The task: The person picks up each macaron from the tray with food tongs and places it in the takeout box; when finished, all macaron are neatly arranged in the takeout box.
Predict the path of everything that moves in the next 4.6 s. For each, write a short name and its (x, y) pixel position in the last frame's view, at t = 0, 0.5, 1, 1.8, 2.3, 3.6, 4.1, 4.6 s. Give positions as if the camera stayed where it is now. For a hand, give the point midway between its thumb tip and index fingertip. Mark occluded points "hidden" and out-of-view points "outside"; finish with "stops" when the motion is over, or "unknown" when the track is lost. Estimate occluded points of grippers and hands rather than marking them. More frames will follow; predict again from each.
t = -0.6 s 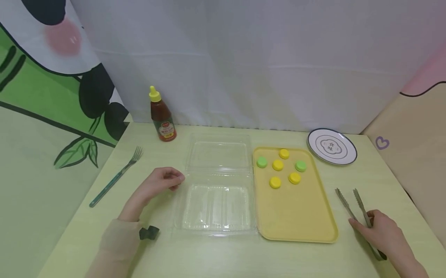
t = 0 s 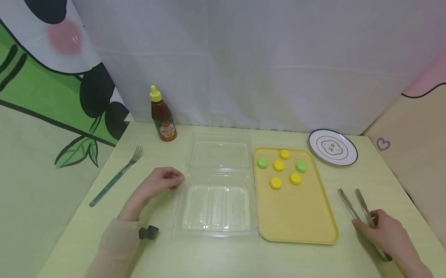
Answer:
metal food tongs: (365, 223) (366, 210) (363, 188) (346, 170) (333, 175) (328, 178) (328, 178) (321, 173)
right hand: (355, 215) (358, 205) (352, 188) (336, 176) (324, 180) (318, 183) (319, 183) (316, 179)

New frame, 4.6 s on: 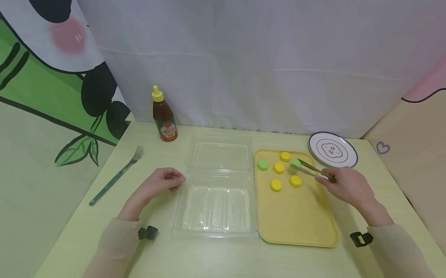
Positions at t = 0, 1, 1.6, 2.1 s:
metal food tongs: (321, 175) (298, 165) (286, 165) (274, 166)
green macaron: (295, 164) (273, 159) (260, 158) (248, 160)
right hand: (315, 181) (294, 173) (282, 173) (272, 173)

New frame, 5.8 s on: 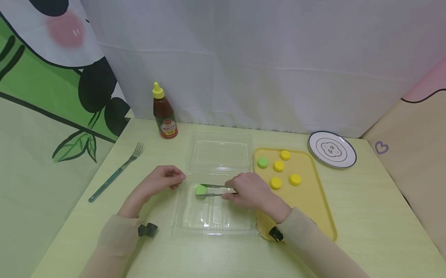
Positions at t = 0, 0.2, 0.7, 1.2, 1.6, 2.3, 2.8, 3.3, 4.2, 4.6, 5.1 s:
metal food tongs: (226, 191) (226, 191) (227, 191) (230, 189) (239, 183) (263, 171) (286, 171) (304, 175) (315, 185) stops
right hand: (224, 196) (223, 196) (221, 197) (224, 194) (232, 187) (258, 175) (279, 175) (298, 180) (307, 189) stops

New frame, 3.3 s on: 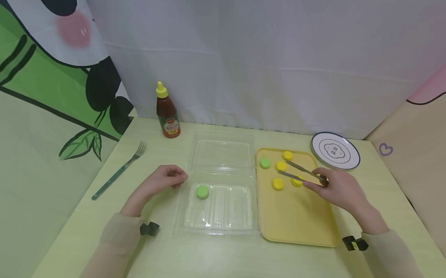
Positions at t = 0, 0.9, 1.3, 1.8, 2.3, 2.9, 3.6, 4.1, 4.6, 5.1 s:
metal food tongs: (307, 176) (318, 186) (320, 188) (321, 188) (322, 188) (322, 188) (321, 184) (319, 179) (312, 172) (300, 168)
yellow macaron: (297, 181) (297, 181) (297, 181) (297, 180) (297, 180) (297, 180) (296, 176) (295, 171) (286, 164) (273, 161)
right hand: (301, 181) (311, 190) (312, 192) (312, 192) (312, 192) (312, 192) (312, 187) (312, 185) (306, 179) (295, 176)

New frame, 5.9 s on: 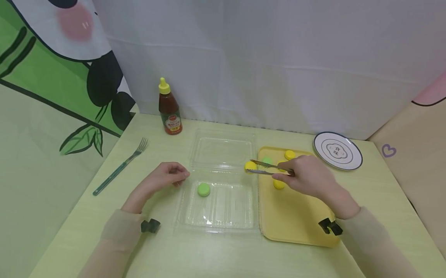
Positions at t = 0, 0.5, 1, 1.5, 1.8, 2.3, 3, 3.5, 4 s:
metal food tongs: (277, 171) (263, 179) (250, 189) (239, 197) (234, 201) (229, 205) stops
yellow macaron: (251, 166) (236, 176) (223, 187) (211, 198) (207, 203) (202, 209) stops
right hand: (270, 176) (259, 186) (244, 194) (236, 203) (231, 207) (224, 211) stops

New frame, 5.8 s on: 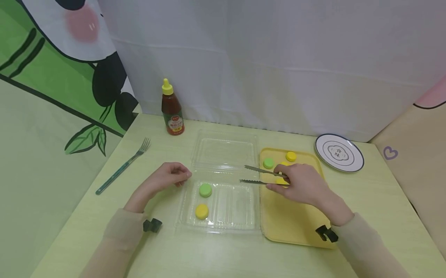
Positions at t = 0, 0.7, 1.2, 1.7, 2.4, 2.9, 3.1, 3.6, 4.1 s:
metal food tongs: (270, 178) (295, 178) (304, 183) (306, 186) stops
right hand: (265, 183) (289, 181) (297, 186) (299, 189) stops

